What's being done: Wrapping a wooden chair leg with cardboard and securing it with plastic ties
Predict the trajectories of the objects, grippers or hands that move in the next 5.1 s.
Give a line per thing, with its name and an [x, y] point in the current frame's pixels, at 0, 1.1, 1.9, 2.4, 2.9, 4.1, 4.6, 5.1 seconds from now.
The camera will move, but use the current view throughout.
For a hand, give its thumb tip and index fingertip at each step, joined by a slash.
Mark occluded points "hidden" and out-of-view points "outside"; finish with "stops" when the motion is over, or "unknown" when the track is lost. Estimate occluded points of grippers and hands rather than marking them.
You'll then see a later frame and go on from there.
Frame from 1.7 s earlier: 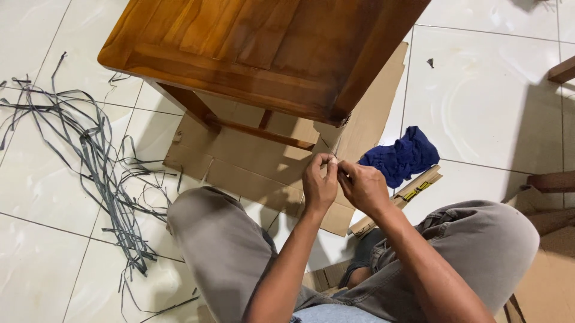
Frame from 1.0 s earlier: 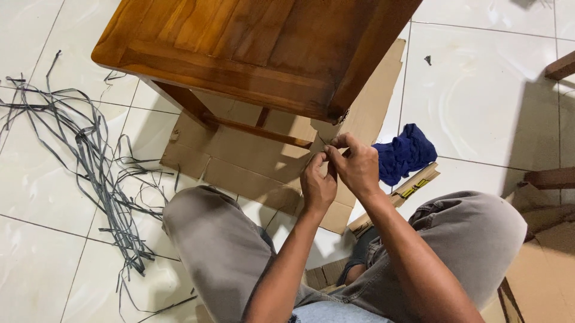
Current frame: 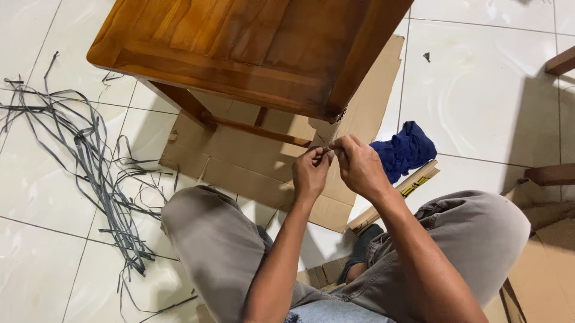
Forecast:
left hand: [329, 154]/[329, 153] [323, 147]/[322, 146] [325, 145]/[324, 143] [324, 145]/[322, 141] [329, 152]/[326, 147] [323, 144]/[321, 143] [329, 148]/[331, 147] [318, 142]/[323, 142]
right hand: [337, 152]/[335, 148] [332, 148]/[332, 147] [332, 146]/[336, 145] [333, 148]/[331, 146] [334, 149]/[334, 145] [344, 136]/[345, 135] stops

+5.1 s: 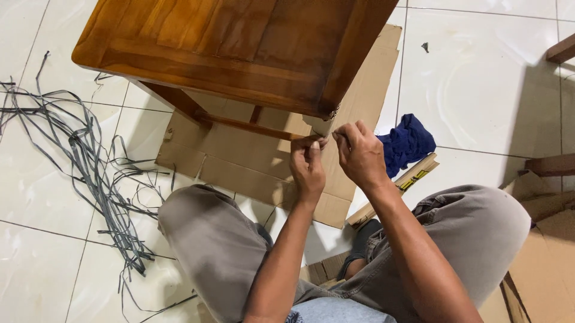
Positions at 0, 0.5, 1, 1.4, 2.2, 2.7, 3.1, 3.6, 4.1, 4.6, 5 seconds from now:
right hand: [339, 135]/[337, 135] [333, 129]/[338, 132] [334, 128]/[337, 131] [333, 136]/[333, 135] [325, 140]/[326, 135] [328, 139]/[327, 136] [328, 137]/[328, 135] [330, 135]/[337, 135] [329, 137]/[329, 134] stops

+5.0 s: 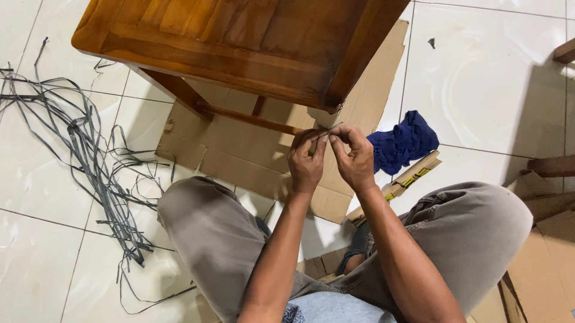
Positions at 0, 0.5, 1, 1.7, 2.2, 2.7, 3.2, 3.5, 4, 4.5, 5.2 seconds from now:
right hand: [330, 137]/[331, 131] [332, 136]/[331, 131] [332, 136]/[332, 131] [335, 137]/[336, 131] [337, 135]/[340, 129] [334, 136]/[336, 130] [332, 137]/[334, 131] [331, 137]/[332, 131] [333, 138]/[331, 133] [336, 135]/[337, 129] [338, 139]/[347, 134]

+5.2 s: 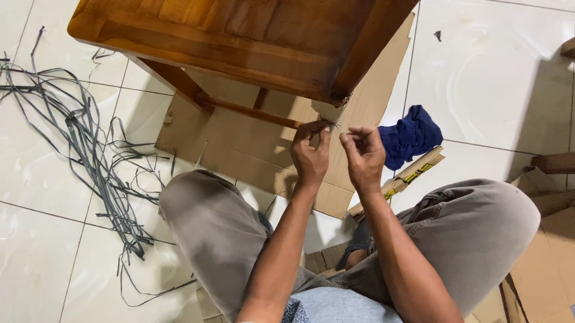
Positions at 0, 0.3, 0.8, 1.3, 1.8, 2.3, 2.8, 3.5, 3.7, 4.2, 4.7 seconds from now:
dark plastic tie: [331, 124] [330, 122] [326, 107] stops
left hand: [327, 127]/[327, 125] [326, 129]/[322, 122] [324, 134]/[316, 113] [326, 131]/[319, 111] [311, 136]/[303, 119] [263, 167]/[256, 162] [223, 200]/[215, 197] [213, 209]/[208, 206] [206, 215]/[199, 212] [202, 219]/[197, 215] [196, 212]/[192, 217]
right hand: [342, 135]/[351, 129] [332, 143]/[340, 137] [332, 136]/[345, 113] [337, 133]/[343, 110] [325, 140]/[339, 125] [289, 180]/[290, 172] [258, 191]/[260, 185] [256, 196]/[259, 190] stops

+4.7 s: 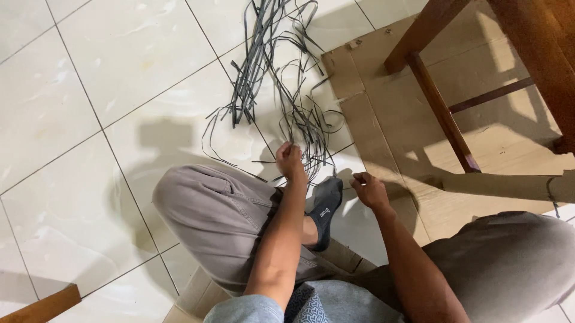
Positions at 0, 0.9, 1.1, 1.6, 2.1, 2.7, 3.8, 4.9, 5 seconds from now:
dark plastic tie: [291, 141] [291, 151] [296, 151] [314, 141] [370, 145] [429, 165] [461, 205] [505, 188] [495, 176]
left hand: [297, 143]/[288, 142] [303, 159]/[297, 154] [301, 161]/[298, 155] [314, 140]/[312, 140] [366, 151]/[364, 144] [336, 145]/[337, 143] [470, 199]/[460, 197] [498, 178]/[493, 177] [489, 176]/[487, 174]
right hand: [353, 182]/[354, 177] [352, 183]/[353, 178] [351, 183]/[353, 177] [353, 182]/[353, 176] [378, 150]/[375, 143] [465, 142]/[455, 142] [467, 213]/[463, 212] [513, 196]/[506, 204] [513, 199]/[506, 205]

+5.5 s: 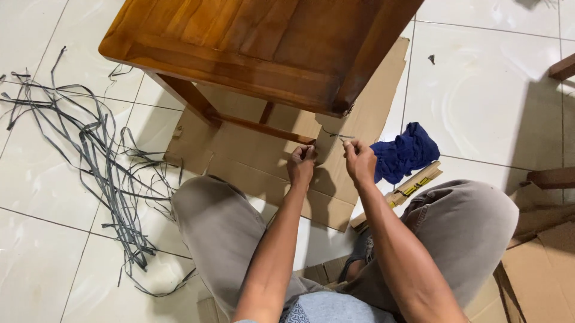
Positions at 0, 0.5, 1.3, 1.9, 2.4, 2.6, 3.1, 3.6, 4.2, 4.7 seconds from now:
dark plastic tie: [315, 155] [324, 155] [322, 155] [324, 158] [326, 153] [325, 153] [326, 153] [325, 153] [325, 147] [325, 147]
left hand: [312, 149]/[314, 150] [319, 156]/[321, 149] [327, 159]/[325, 157] [328, 165]/[324, 164] [326, 164]/[326, 159] [326, 160]/[325, 155] [325, 156]/[325, 157] [325, 152]/[323, 153] stops
right hand: [346, 144]/[345, 148] [327, 163]/[327, 163] [319, 172]/[320, 174] [330, 155]/[330, 155] [329, 155]/[330, 156] [331, 159]/[333, 159] [332, 160]/[330, 156] stops

